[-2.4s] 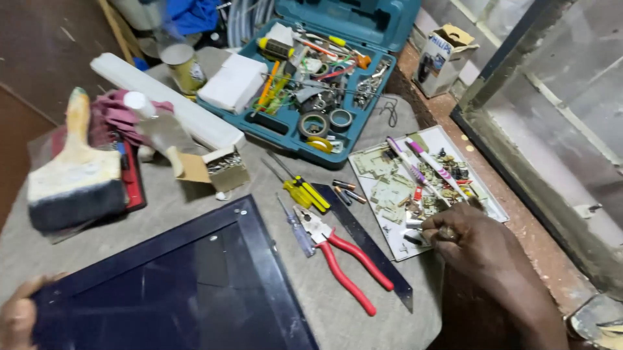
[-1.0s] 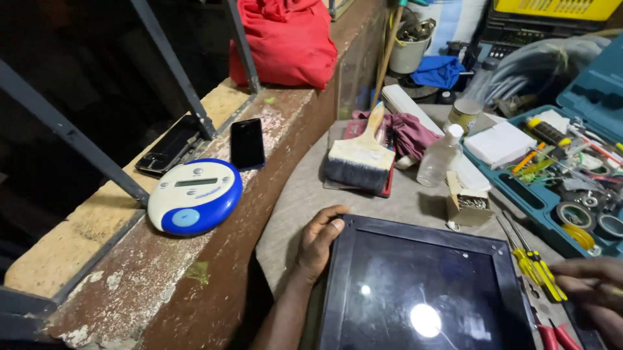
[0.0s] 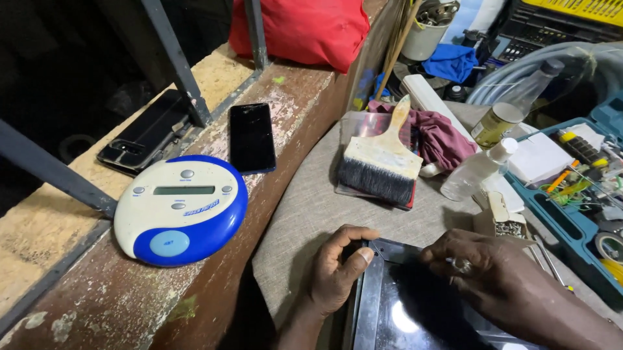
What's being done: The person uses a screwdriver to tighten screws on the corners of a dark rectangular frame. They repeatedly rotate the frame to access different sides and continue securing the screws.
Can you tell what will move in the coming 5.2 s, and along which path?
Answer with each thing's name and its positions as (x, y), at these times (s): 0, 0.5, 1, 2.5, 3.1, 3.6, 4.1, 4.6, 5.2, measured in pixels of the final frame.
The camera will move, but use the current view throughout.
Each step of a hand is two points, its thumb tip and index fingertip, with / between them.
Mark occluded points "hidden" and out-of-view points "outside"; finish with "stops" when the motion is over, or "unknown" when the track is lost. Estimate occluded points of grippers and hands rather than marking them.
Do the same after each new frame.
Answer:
dark rectangular framed panel: (433, 321) (435, 319) (440, 322) (455, 340) (456, 346) (456, 346) stops
clear-handled screwdriver: (460, 263) (396, 241) (393, 238) (445, 230) (427, 230) (427, 232) (421, 234) (401, 231) (394, 245)
right hand: (445, 273)/(423, 266) (377, 249)/(387, 255) (375, 248)/(382, 257) (456, 212)/(468, 179) (434, 212)/(443, 181) (432, 214)/(443, 187) (424, 224)/(434, 184) (405, 217)/(397, 167) (389, 210)/(403, 186)

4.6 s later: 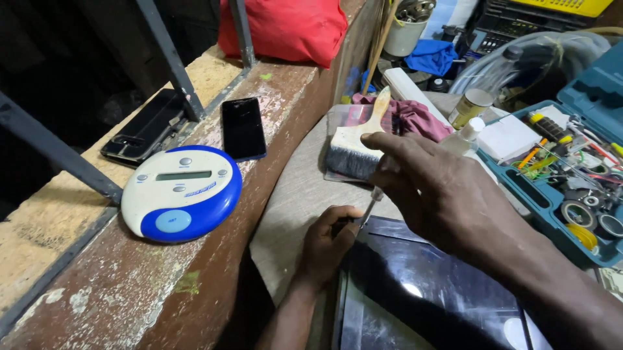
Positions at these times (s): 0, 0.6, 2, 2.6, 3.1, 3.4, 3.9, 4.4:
dark rectangular framed panel: (435, 301) (434, 303) (432, 308) (439, 316) (409, 288) (406, 284) (430, 316) (441, 302)
clear-handled screwdriver: (378, 192) (373, 206) (380, 202) (608, 318) outside hidden hidden hidden
left hand: (355, 227)/(362, 217) (356, 227)/(361, 216) (354, 226)/(360, 215) (354, 228)/(357, 216) (351, 223)/(349, 212) (348, 223)/(348, 212) (347, 223)/(349, 210) (354, 226)/(358, 212)
right hand: (380, 181)/(370, 138) (367, 176)/(377, 154) (367, 170)/(387, 138) (619, 195)/outside outside outside outside unknown

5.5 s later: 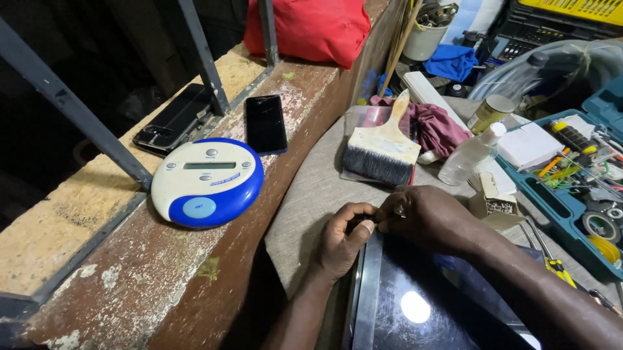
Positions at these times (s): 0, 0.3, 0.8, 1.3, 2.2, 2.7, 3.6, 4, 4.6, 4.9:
dark rectangular framed panel: (443, 301) (445, 302) (446, 304) (446, 304) (453, 306) (454, 309) (448, 317) (448, 313) (453, 311) (454, 313)
clear-handled screwdriver: (400, 210) (402, 215) (398, 213) (400, 213) (425, 200) (408, 213) hidden hidden (446, 174) (417, 208)
right hand: (381, 224)/(384, 220) (383, 224)/(385, 222) (390, 217)/(389, 215) (391, 220)/(390, 215) (417, 219)/(405, 204) (392, 226)/(395, 218) (382, 219)/(386, 213) (386, 217)/(386, 211) (421, 195)/(422, 184) (407, 227)/(406, 218)

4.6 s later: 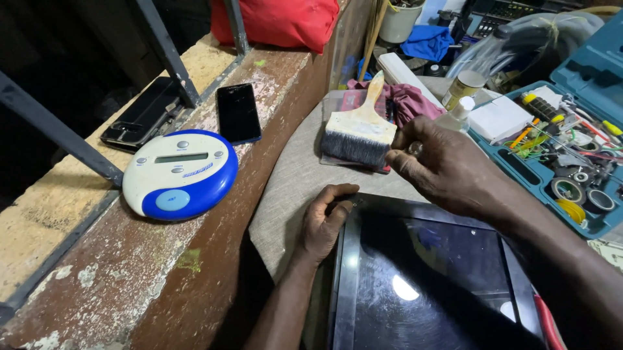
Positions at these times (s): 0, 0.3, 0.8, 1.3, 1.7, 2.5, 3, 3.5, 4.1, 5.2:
clear-handled screwdriver: (415, 149) (392, 185) (379, 196) (394, 152) (405, 164) (396, 177) (388, 165) (382, 156) (395, 166) (391, 157)
right hand: (392, 171)/(393, 160) (383, 205)/(382, 196) (365, 210)/(371, 204) (383, 186)/(379, 172) (411, 145)/(408, 142) (407, 166)/(405, 156) (386, 150)/(398, 128) (383, 149)/(383, 110) (404, 158)/(414, 124) (387, 146)/(390, 116)

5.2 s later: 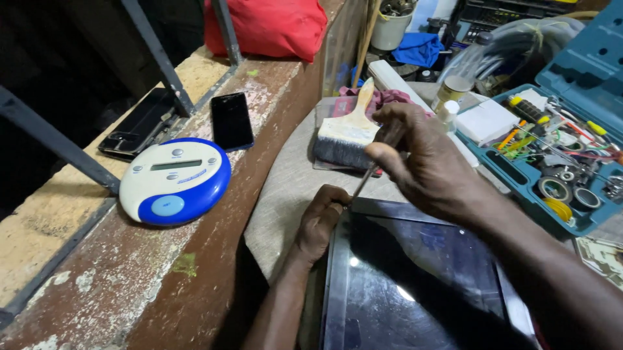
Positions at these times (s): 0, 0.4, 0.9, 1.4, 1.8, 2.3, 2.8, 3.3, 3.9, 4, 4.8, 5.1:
dark rectangular framed panel: (421, 284) (419, 285) (422, 285) (421, 283) (421, 286) (422, 286) (421, 283) (423, 288) (414, 306) (420, 310) (395, 295) (400, 293)
clear-handled screwdriver: (377, 160) (381, 162) (382, 167) (377, 155) (383, 157) (368, 155) (370, 157) (380, 163) outside outside outside outside
left hand: (338, 210)/(348, 203) (338, 210)/(350, 201) (341, 209)/(350, 202) (338, 209)/(349, 203) (338, 209)/(350, 200) (338, 208)/(348, 200) (339, 209)/(349, 200) (337, 208)/(347, 201) (336, 231)/(331, 199) (341, 256)/(331, 214) (326, 308)/(317, 265) (328, 303)/(322, 264)
right hand: (372, 150)/(375, 122) (383, 151)/(395, 130) (371, 155)/(393, 142) (363, 151)/(373, 118) (379, 134)/(397, 127) (352, 146)/(357, 110) (361, 135)/(378, 114) (369, 144)/(394, 133) outside outside outside outside

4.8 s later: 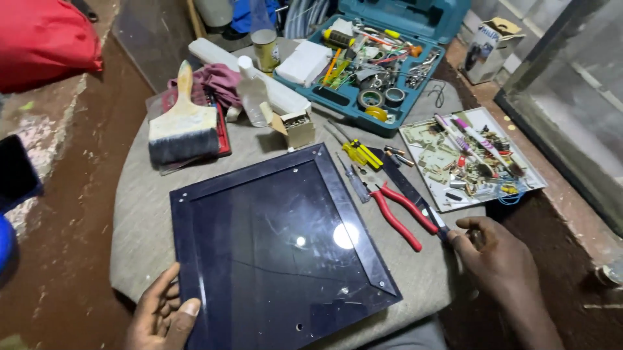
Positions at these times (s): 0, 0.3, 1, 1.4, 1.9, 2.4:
dark mitred frame strip: (413, 194) (412, 191) (318, 297) (321, 299) (295, 282) (296, 349)
left hand: (194, 303)/(176, 268) (191, 298)/(176, 265) (210, 318)/(205, 296) (193, 323)/(188, 289) (287, 330)/(303, 296) outside/(275, 338)
right hand: (446, 235)/(453, 229) (436, 235)/(451, 237) (413, 307)/(411, 301) (411, 315)/(401, 296) (419, 326)/(433, 329) outside/(352, 316)

